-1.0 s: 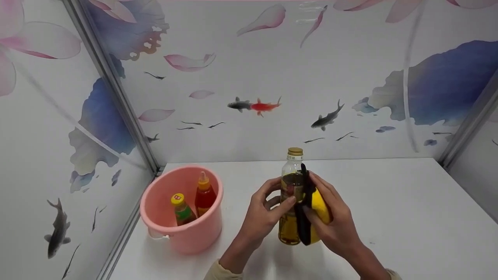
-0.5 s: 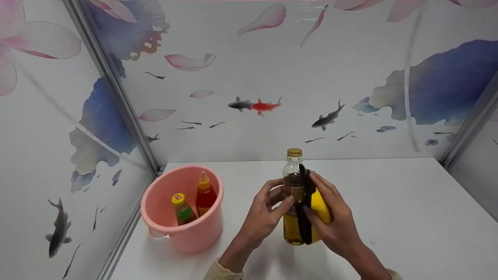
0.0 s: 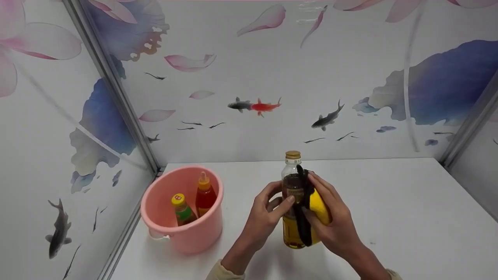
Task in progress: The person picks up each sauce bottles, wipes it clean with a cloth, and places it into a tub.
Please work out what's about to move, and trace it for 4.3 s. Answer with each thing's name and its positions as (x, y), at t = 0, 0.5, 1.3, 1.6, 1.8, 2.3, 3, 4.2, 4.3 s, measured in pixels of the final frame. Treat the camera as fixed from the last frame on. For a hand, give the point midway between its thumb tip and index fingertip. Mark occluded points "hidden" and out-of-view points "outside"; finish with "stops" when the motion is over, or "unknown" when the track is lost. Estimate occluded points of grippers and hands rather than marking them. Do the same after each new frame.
clear oil bottle with gold cap: (293, 201) (287, 195) (275, 186) (266, 181) (257, 178) (235, 171) (194, 165) (168, 163) (170, 165)
yellow and black cloth: (313, 210) (307, 214) (302, 224) (301, 225) (301, 225) (306, 227) (320, 230) stops
left hand: (296, 188) (284, 180) (269, 173) (261, 170) (253, 167) (232, 165) (190, 162) (167, 159) (169, 160)
right hand: (309, 193) (304, 198) (297, 205) (294, 209) (294, 210) (303, 211) (317, 215) stops

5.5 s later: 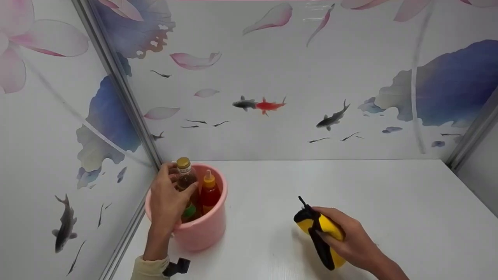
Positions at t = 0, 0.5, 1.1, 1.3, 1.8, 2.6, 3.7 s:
clear oil bottle with gold cap: (188, 184) (187, 186) (187, 187) (188, 187) (189, 191) (185, 191) (176, 177)
yellow and black cloth: (321, 236) (321, 238) (321, 239) (321, 239) (321, 238) (322, 239) (357, 216)
left hand: (192, 175) (192, 176) (191, 175) (191, 173) (190, 175) (188, 174) (222, 180)
right hand: (317, 221) (315, 223) (315, 224) (315, 224) (316, 224) (315, 224) (354, 201)

